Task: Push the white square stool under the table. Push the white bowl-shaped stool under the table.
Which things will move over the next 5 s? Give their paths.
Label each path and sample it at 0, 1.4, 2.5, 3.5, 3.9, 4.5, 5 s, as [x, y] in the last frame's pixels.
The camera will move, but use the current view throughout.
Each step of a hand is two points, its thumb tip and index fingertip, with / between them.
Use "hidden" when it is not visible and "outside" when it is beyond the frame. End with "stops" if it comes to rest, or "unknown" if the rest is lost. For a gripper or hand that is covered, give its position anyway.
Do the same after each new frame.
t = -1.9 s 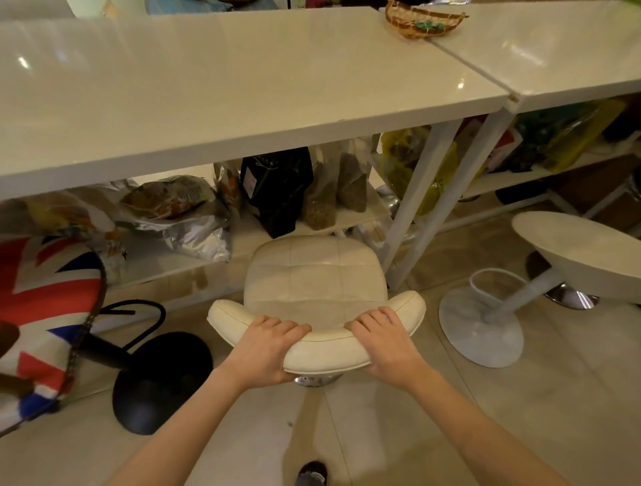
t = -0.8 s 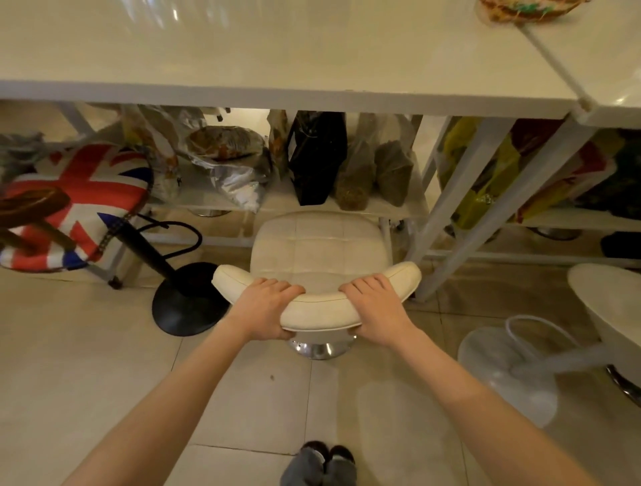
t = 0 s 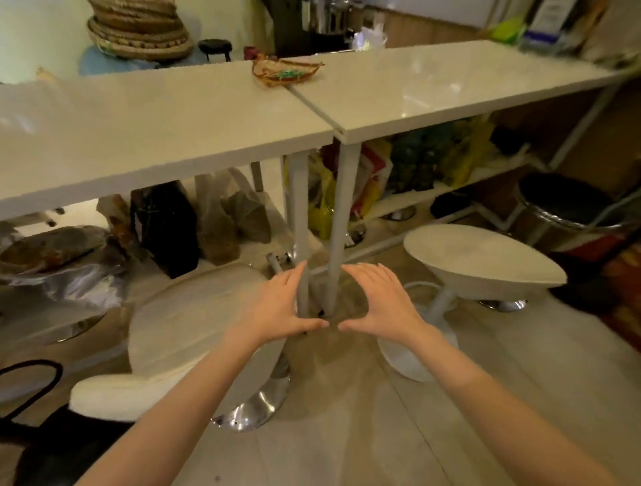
white bowl-shaped stool: [481, 264] [495, 253] [475, 258] [444, 228] [443, 229] stops
left hand: [333, 322]/[306, 257] [541, 292]/[513, 271] [488, 312]/[494, 299] [450, 263]/[457, 251] [455, 246]/[457, 246] [486, 257]/[490, 250] [496, 239]/[492, 239]
right hand: [334, 326]/[341, 262] [550, 295]/[535, 264] [547, 295]/[531, 293] [497, 246]/[489, 249] [499, 247]/[489, 249] [510, 237]/[496, 238] [518, 235]/[504, 236]

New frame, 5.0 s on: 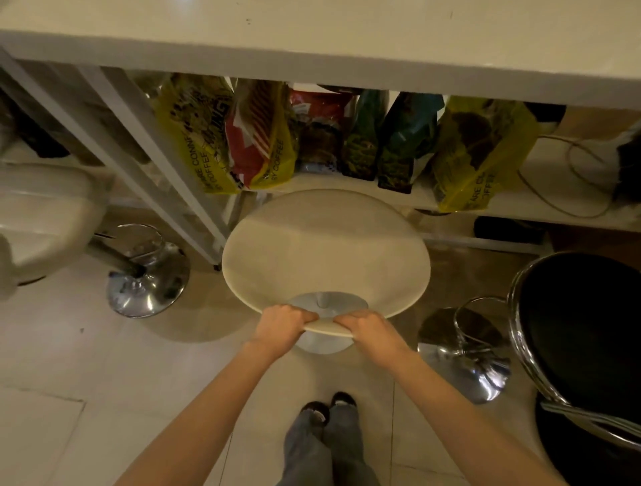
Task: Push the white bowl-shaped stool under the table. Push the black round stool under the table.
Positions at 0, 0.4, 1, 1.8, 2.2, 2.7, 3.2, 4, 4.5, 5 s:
white bowl-shaped stool: [325, 259] [326, 258] [342, 260] stops
black round stool with chrome backrest: [586, 336] [586, 336] [586, 336] [586, 336] [600, 345] [580, 335] [574, 330] [549, 283] [536, 256] [538, 258]
left hand: [306, 320]/[316, 316] [301, 319]/[311, 317] [435, 378]/[457, 305] outside outside outside outside outside outside outside
right hand: [355, 336]/[337, 323] [345, 332]/[334, 320] [435, 349]/[460, 297] outside outside outside outside outside outside outside

